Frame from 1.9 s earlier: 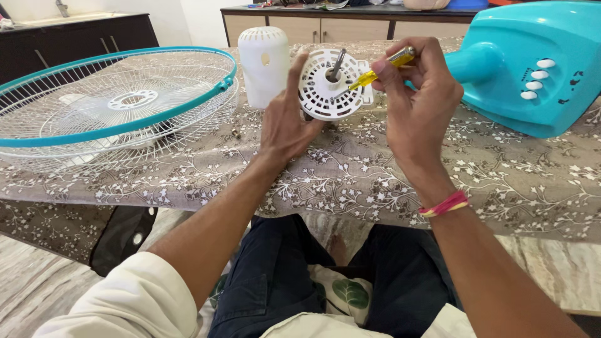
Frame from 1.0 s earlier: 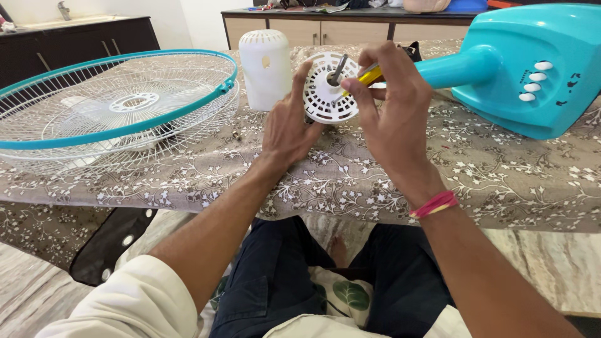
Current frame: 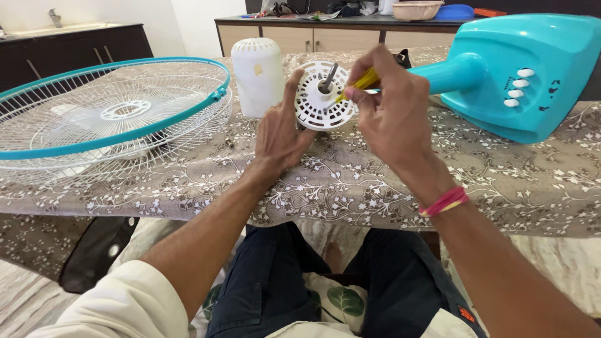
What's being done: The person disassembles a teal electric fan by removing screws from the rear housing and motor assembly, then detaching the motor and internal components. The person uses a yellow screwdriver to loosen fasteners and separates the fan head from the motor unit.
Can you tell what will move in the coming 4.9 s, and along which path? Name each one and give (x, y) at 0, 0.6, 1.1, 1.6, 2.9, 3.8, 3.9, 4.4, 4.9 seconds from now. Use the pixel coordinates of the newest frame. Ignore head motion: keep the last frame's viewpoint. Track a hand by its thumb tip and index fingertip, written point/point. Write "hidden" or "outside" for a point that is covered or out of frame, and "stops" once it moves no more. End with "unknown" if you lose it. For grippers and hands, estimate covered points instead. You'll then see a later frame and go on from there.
yellow screwdriver: (359, 84) (346, 81) (353, 79) (357, 78) (361, 85) stops
right hand: (344, 87)/(357, 74) (331, 90)/(341, 31) (340, 83)/(347, 35) (341, 81)/(356, 46) (360, 88)/(358, 65) (345, 87)/(372, 54) (346, 81)/(358, 55) (356, 77)/(359, 55) (355, 84)/(366, 56)

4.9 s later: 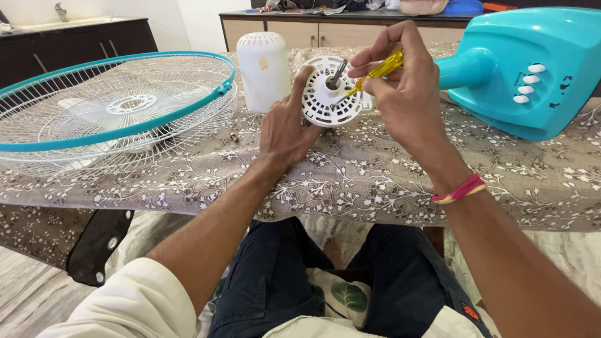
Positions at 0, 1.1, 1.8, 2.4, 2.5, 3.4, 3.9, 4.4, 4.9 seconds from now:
yellow screwdriver: (372, 75) (403, 52) (353, 97) (353, 95) (353, 97) (258, 115) (305, 43) (345, 32) (341, 56)
left hand: (328, 113)/(307, 65) (329, 114)/(307, 65) (327, 115)/(306, 65) (326, 116)/(306, 64) (325, 117)/(305, 65) (328, 116)/(307, 78) (322, 116)/(296, 62) (323, 113)/(290, 56) (320, 118)/(299, 53)
right hand: (364, 77)/(376, 48) (389, 68)/(394, 28) (336, 105)/(340, 101) (332, 103)/(339, 102) (330, 107)/(338, 101) (249, 131)/(243, 121) (284, 11)/(270, 15) (346, 29)/(356, 15) (332, 48)/(345, 23)

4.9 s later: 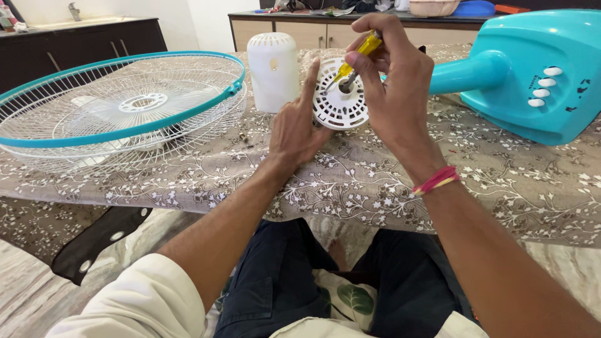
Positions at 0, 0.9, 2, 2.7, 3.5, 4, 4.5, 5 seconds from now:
right hand: (345, 53)/(358, 28) (342, 58)/(347, 15) (332, 68)/(346, 37) (340, 54)/(342, 19) (337, 54)/(335, 15) (331, 62)/(344, 28) (340, 56)/(338, 33) (328, 71)/(357, 49)

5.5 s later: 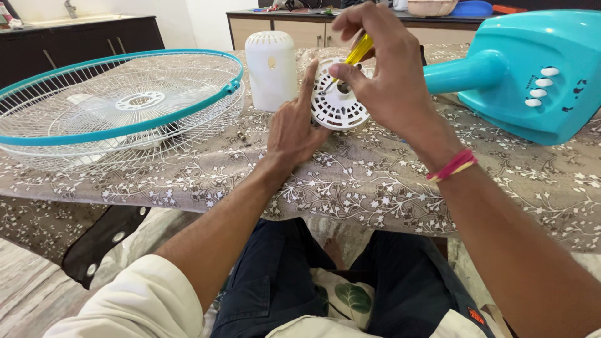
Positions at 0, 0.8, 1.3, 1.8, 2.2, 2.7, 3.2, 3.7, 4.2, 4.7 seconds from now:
yellow screwdriver: (351, 59) (349, 57) (348, 58) (343, 52) (339, 57) (332, 72) (333, 72) (333, 74) (333, 73) (278, 95)
left hand: (326, 119)/(308, 59) (331, 119)/(307, 60) (330, 120)/(306, 58) (333, 118)/(305, 60) (328, 118)/(303, 59) (332, 117)/(302, 62) (338, 118)/(302, 65) (335, 118)/(304, 65) (340, 116)/(302, 63) (332, 127)/(313, 88)
right hand: (336, 71)/(344, 33) (343, 55)/(336, 25) (342, 65)/(344, 21) (319, 73)/(328, 66) (330, 92)/(343, 57) (331, 92)/(334, 79) (330, 92)/(332, 78) (328, 98)/(331, 83) (331, 93)/(329, 85) (263, 115)/(259, 109)

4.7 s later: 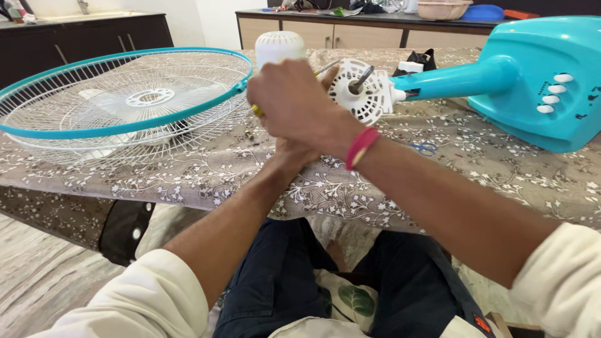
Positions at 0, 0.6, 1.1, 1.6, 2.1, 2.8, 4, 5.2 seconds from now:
yellow screwdriver: (286, 92) (316, 24) (389, 37) (390, 48) (381, 50) (378, 47) (378, 43) (381, 43)
left hand: (339, 126)/(321, 86) (339, 120)/(319, 76) (344, 117)/(328, 60) (342, 121)/(338, 67) (342, 117)/(332, 62) (338, 116)/(310, 63) (337, 119)/(313, 63) (335, 123)/(334, 69)
right hand: (271, 112)/(266, 106) (315, 39)/(310, 30) (391, 5)/(398, 26) (387, 25)/(398, 36) (369, 42)/(381, 38) (368, 46)/(384, 32) (371, 49)/(378, 29) (379, 50)/(377, 33)

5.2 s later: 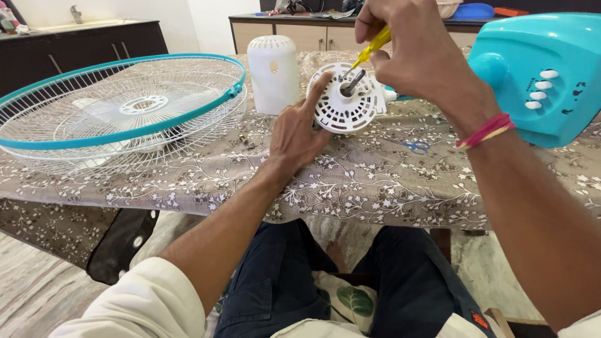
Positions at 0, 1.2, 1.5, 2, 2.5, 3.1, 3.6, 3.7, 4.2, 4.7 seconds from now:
left hand: (330, 126)/(327, 72) (329, 125)/(330, 71) (329, 121)/(331, 77) (328, 120)/(332, 78) (326, 124)/(333, 77) (325, 128)/(328, 76) (328, 123)/(314, 70) (328, 124)/(316, 70) (329, 125)/(319, 70) (331, 125)/(321, 70)
right hand: (370, 53)/(367, 37) (362, 53)/(371, 36) (358, 42)/(378, 29) (363, 46)/(370, 26) (358, 40)/(384, 23) (364, 36)/(364, 19) (343, 72)/(361, 61) (345, 74)/(361, 60) (345, 80)/(355, 64) (342, 80)/(344, 67)

